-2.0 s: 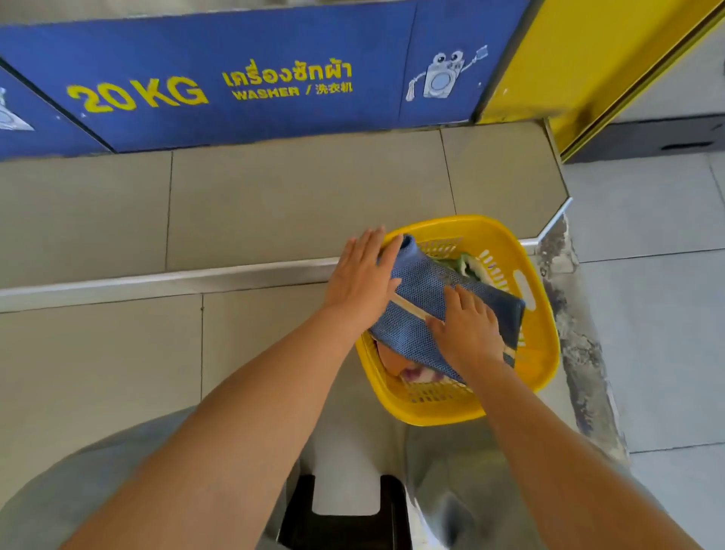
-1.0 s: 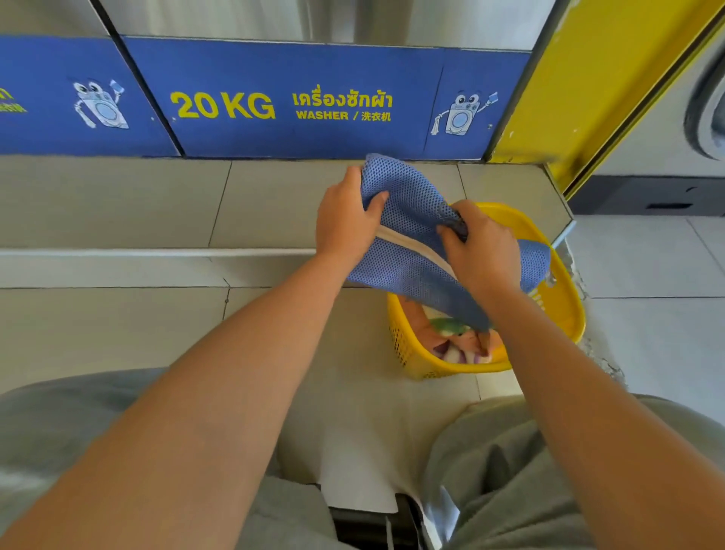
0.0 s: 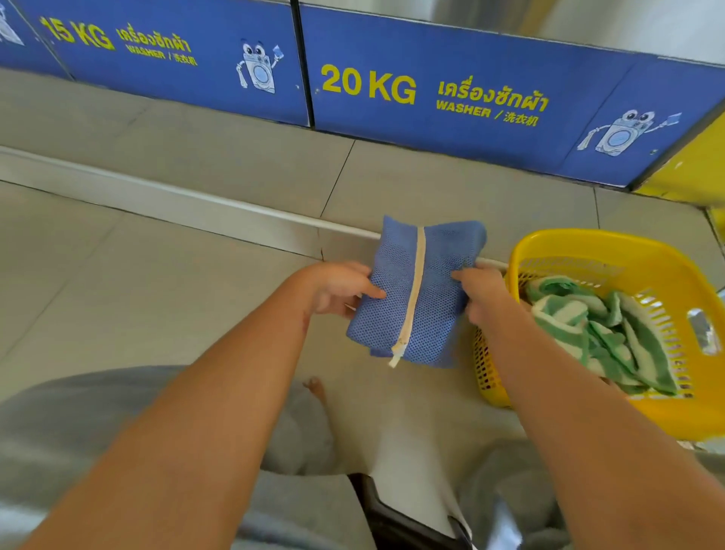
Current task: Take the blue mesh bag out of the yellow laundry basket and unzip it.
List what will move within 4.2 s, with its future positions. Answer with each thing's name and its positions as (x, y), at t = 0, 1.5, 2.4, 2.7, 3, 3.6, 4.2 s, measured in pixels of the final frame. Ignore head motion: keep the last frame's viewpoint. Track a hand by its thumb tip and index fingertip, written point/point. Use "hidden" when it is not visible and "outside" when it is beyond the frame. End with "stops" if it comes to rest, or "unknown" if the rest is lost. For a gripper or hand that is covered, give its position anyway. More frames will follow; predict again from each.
blue mesh zipper bag: (417, 290) (421, 300) (365, 327) (365, 312) (377, 317) (399, 307) (399, 310)
left hand: (385, 294)/(392, 289) (386, 285)/(375, 260) (379, 272)/(375, 235) (358, 281)/(366, 251) (373, 256)/(364, 259) (400, 253)/(411, 230) (379, 246)/(397, 229)
right hand: (454, 278)/(452, 271) (390, 280)/(399, 285) (398, 258)/(407, 258) (469, 238)/(477, 236) (448, 244)/(461, 246) (413, 262)/(413, 270) (429, 282)/(439, 259)

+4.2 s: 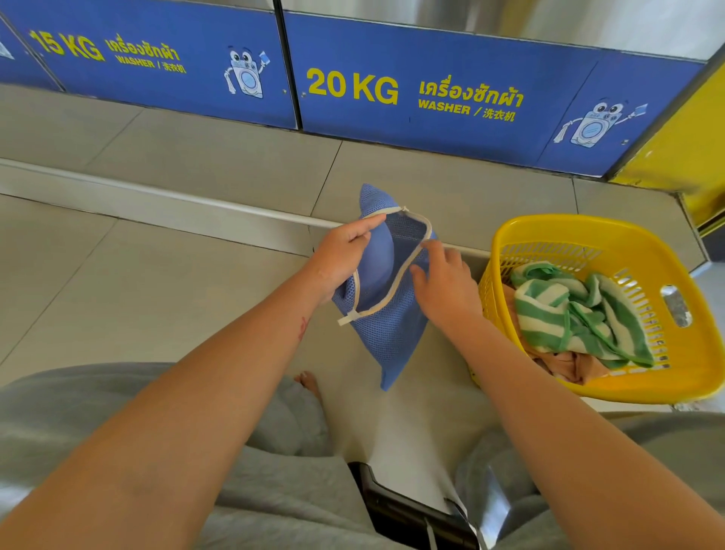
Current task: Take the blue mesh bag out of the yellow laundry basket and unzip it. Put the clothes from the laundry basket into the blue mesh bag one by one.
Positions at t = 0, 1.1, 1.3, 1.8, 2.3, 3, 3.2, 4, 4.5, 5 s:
blue mesh zipper bag: (385, 289) (415, 269) (436, 275) (454, 272) (435, 264) (428, 266) (428, 268) (427, 264) (432, 265) (433, 266)
green and white striped towel: (578, 315) (578, 315) (578, 315) (577, 311) (517, 258) (485, 268) (481, 274) (485, 277) (487, 273) (472, 255)
left hand: (366, 234)/(383, 218) (429, 188)/(459, 156) (450, 204)/(478, 174) (467, 205)/(506, 183) (442, 198)/(465, 170) (455, 190)/(479, 169) (460, 192)/(482, 171) (480, 161)/(487, 171) (474, 180)/(493, 172) (488, 158)/(488, 177)
right hand: (415, 267)/(424, 246) (480, 256)/(494, 233) (526, 275)/(544, 253) (552, 325)/(573, 303) (538, 212)/(546, 216) (474, 275)/(520, 211) (485, 270)/(498, 233) (485, 237)/(507, 196) (499, 231)/(517, 235) (474, 232)/(479, 218)

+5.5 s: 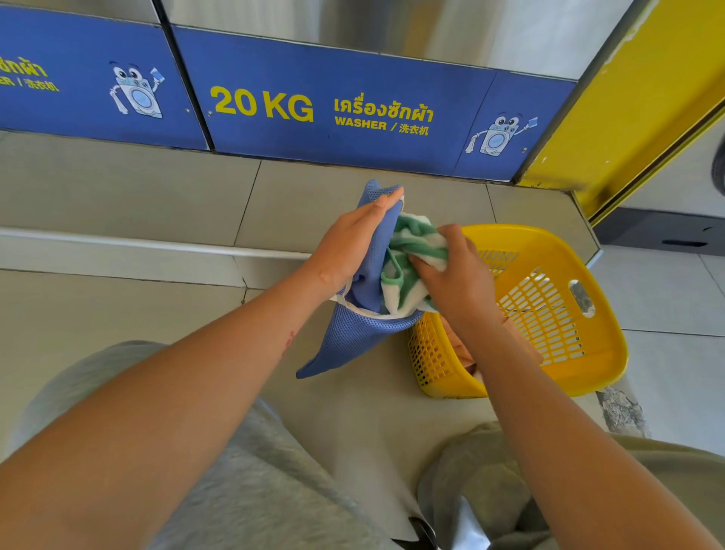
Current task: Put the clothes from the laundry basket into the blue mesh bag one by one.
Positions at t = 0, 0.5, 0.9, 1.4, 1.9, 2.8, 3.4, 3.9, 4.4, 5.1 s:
blue mesh zipper bag: (362, 298) (343, 290) (354, 301) (371, 305) (376, 309) (363, 306) (361, 308) (359, 302) (360, 307) (354, 306)
green and white striped towel: (408, 266) (370, 284) (370, 293) (386, 301) (387, 305) hidden hidden hidden hidden hidden
peach pink garment: (462, 344) (462, 344) (462, 344) (462, 344) (488, 314) (439, 284) (413, 286) (426, 268) (417, 286) (405, 291)
left hand: (397, 194)/(411, 190) (367, 187)/(394, 188) (370, 186)/(393, 196) (384, 206)/(404, 206) (385, 208)/(405, 208) (381, 190)/(407, 196) (381, 200)/(400, 201) (389, 185)/(409, 193) (380, 198)/(404, 198) (381, 187)/(398, 194)
right hand: (416, 253)/(437, 235) (358, 307)/(367, 311) (411, 268)/(415, 256) (467, 340)/(479, 300) (493, 332)/(490, 317) (387, 258)/(386, 262) (415, 282)/(430, 258) (380, 292)/(381, 276) (414, 293)/(438, 268) (406, 257)/(408, 233)

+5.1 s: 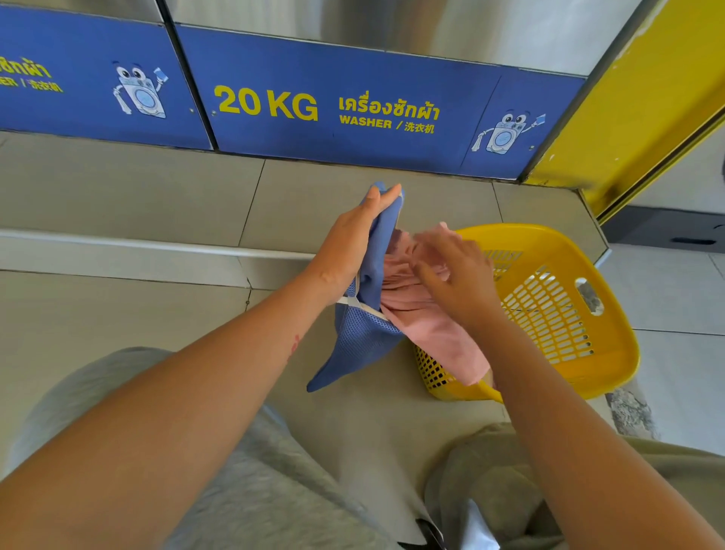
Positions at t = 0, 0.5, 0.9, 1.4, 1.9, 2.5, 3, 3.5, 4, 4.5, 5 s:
blue mesh zipper bag: (362, 308) (367, 311) (366, 307) (362, 317) (308, 312) (308, 312) (330, 321) (308, 315) (320, 319) (373, 330) (382, 323)
peach pink garment: (428, 304) (427, 288) (434, 288) (412, 307) (332, 288) (341, 313) (345, 303) (336, 288) (342, 292) (385, 317) (398, 314)
purple and white striped towel: (490, 355) (490, 355) (490, 355) (490, 355) (490, 355) (490, 355) (490, 355) (490, 355) (490, 355) (490, 355) (478, 367)
left hand: (389, 188)/(406, 194) (392, 201)/(410, 203) (397, 195)/(423, 195) (389, 211)/(404, 216) (319, 214)/(342, 226) (311, 219)/(341, 218) (324, 222)/(348, 228) (312, 225)/(341, 223) (313, 214)/(340, 212) (383, 225)/(398, 230) (412, 217)/(415, 222)
right hand: (414, 258)/(416, 234) (438, 282)/(454, 265) (389, 319)/(397, 276) (422, 310)/(426, 271) (313, 303)/(327, 256) (330, 313)/(331, 279) (369, 319)/(364, 308) (316, 320)/(305, 296) (321, 318)/(313, 297) (468, 288)/(472, 271) (481, 373)/(477, 346)

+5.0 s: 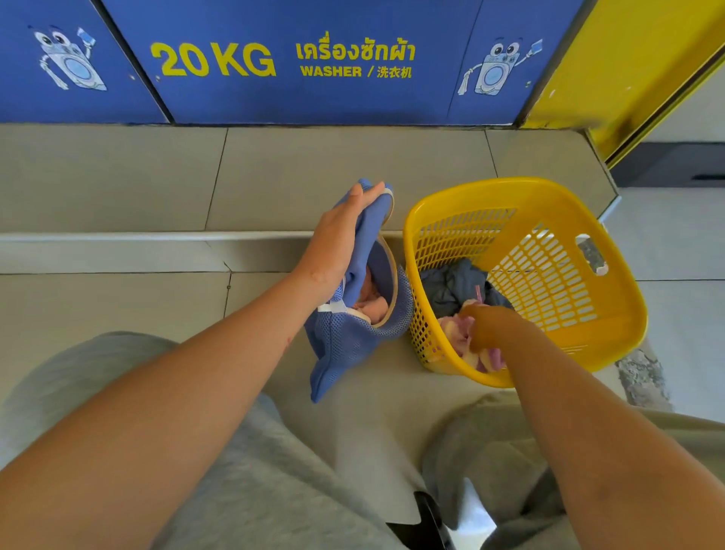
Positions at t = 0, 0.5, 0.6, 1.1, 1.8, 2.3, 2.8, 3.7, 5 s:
blue mesh zipper bag: (351, 308) (335, 318) (332, 320) (324, 327) (314, 329) (274, 320) (281, 321) (265, 313) (361, 300)
peach pink garment: (369, 297) (347, 301) (343, 302) hidden hidden hidden hidden hidden hidden
purple and white striped towel: (470, 340) (451, 247) (443, 232) (368, 268) (330, 271) (356, 253) (315, 273) hidden (384, 277)
dark grey-blue garment: (457, 287) (457, 287) (457, 287) (457, 287) (457, 287) (457, 287) (457, 287) (457, 287) (454, 308)
left hand: (372, 184)/(383, 188) (318, 194)/(356, 197) (311, 195)/(348, 195) (310, 184)/(346, 185) (292, 190)/(328, 188) (268, 203)/(315, 205) (250, 194)/(297, 196) (244, 201)/(288, 197) (367, 180)/(394, 182)
right hand: (473, 347)/(470, 317) (474, 214)/(479, 216) (467, 193)/(474, 199) (349, 273)/(358, 248) (360, 243)/(362, 207) (302, 299)/(299, 271) (334, 268)/(348, 219) (303, 314)/(286, 273) (446, 296)/(472, 265)

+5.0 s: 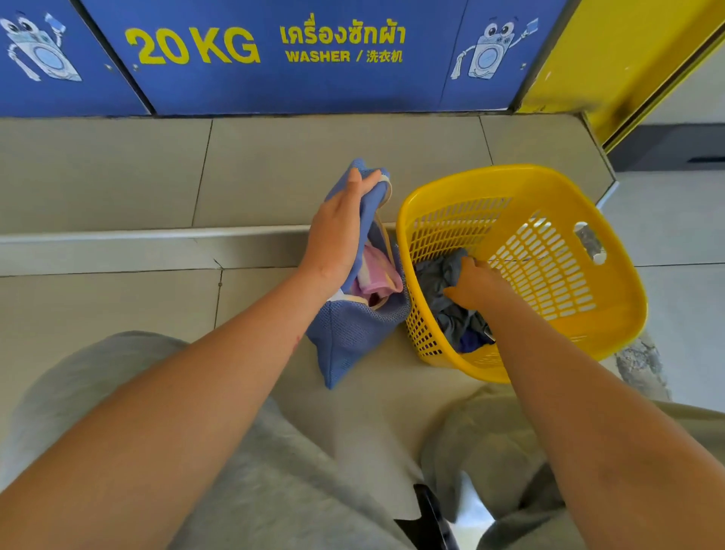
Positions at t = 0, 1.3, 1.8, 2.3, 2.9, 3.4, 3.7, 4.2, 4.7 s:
blue mesh zipper bag: (353, 297) (335, 314) (319, 318) (310, 319) (308, 317) (311, 316) (310, 318) (307, 318) (304, 319)
purple and white striped towel: (376, 274) (354, 280) (323, 295) hidden hidden hidden hidden hidden hidden
dark grey-blue garment: (451, 301) (452, 259) (349, 240) (382, 258) (355, 241) (380, 260) (373, 245) (374, 271) (373, 249)
left hand: (356, 172)/(386, 173) (316, 183)/(353, 182) (277, 187)/(315, 185) (282, 188)/(313, 178) (277, 186)/(307, 177) (280, 185)/(311, 174) (288, 185)/(318, 174) (283, 181)/(312, 176) (278, 185)/(311, 181)
right hand: (442, 289)/(468, 256) (461, 208)/(464, 206) (349, 239)/(356, 233) (378, 249)/(413, 228) (342, 282)/(351, 259) (386, 254)/(406, 255) (366, 206)/(396, 220) (363, 239)/(386, 195) (368, 221)/(399, 229)

